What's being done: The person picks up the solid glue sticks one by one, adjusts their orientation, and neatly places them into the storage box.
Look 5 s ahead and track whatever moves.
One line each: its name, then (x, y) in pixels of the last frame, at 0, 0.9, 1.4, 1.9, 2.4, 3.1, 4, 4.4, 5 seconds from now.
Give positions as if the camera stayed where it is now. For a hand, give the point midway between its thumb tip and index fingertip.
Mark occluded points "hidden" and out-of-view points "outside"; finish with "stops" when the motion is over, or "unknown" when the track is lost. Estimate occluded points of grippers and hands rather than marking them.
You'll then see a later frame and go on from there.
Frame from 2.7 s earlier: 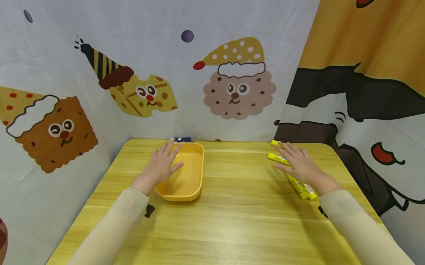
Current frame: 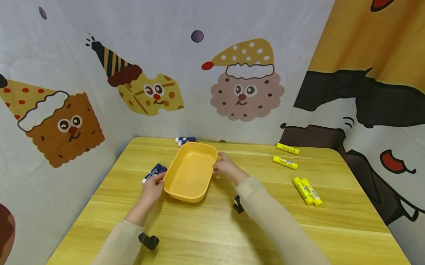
orange plastic storage box: (191, 172) (201, 173) (207, 173) (207, 173) (208, 173) (217, 175) (231, 175) (234, 177) (235, 176)
left hand: (165, 177) (173, 171) (179, 168) (176, 174) (178, 176) (185, 170) (200, 170) (203, 171) (203, 170)
right hand: (215, 160) (227, 166) (235, 168) (237, 151) (234, 152) (247, 161) (265, 174) (269, 178) (269, 175)

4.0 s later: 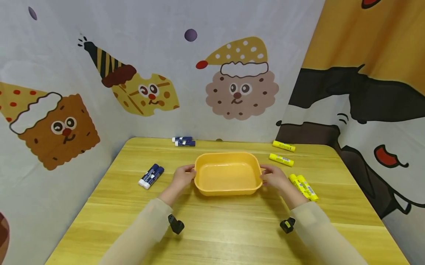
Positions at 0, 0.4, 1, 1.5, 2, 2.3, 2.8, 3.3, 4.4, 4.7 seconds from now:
left hand: (196, 169) (199, 170) (200, 169) (200, 169) (198, 167) (182, 160) (155, 160) (152, 168) stops

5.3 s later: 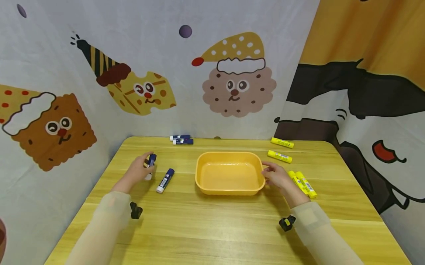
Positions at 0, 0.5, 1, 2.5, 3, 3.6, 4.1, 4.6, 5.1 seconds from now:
blue glue stick with white end: (150, 166) (162, 160) (178, 160) (229, 168) (244, 173) (253, 177) stops
blue glue stick with white end: (165, 180) (165, 180) (165, 180) (165, 180) (165, 180) (165, 180) (165, 180) (165, 180) (111, 162)
left hand: (153, 159) (165, 154) (181, 153) (232, 161) (247, 166) (256, 173) (252, 162) (152, 138) (117, 168)

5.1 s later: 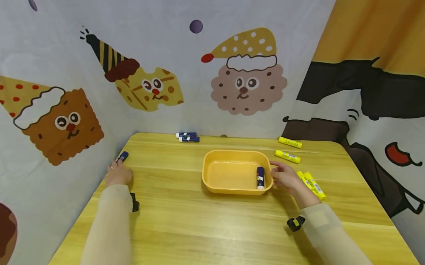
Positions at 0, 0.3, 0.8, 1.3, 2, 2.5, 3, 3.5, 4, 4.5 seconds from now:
blue glue stick with white end: (121, 160) (124, 160) (129, 161) (139, 164) (144, 171) (156, 161) (166, 159) (181, 156) (194, 156) (227, 160)
left hand: (123, 165) (123, 165) (126, 166) (135, 165) (142, 165) (151, 154) (161, 150) (175, 147) (189, 147) (223, 152)

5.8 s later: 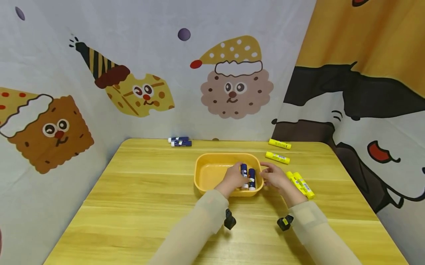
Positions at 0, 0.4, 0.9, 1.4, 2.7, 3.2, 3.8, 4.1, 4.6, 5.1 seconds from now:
left hand: (247, 171) (248, 175) (248, 175) (249, 176) (243, 168) (213, 151) (194, 161) (196, 164) stops
right hand: (262, 169) (261, 169) (261, 169) (261, 169) (262, 169) (261, 169) (272, 161) (283, 158) (300, 164) (302, 176)

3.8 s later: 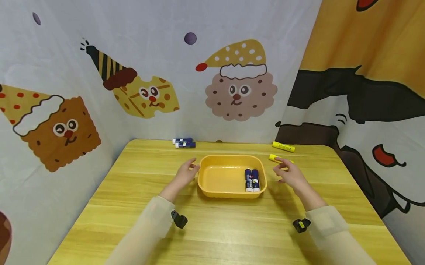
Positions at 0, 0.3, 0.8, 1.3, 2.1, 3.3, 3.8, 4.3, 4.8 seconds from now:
yellow glue stick: (308, 188) (308, 188) (308, 188) (308, 188) (305, 186) (295, 169) (280, 167) (256, 167) (235, 169)
right hand: (276, 163) (287, 160) (304, 166) (306, 178) (305, 181) (295, 162) (281, 159) (257, 159) (236, 161)

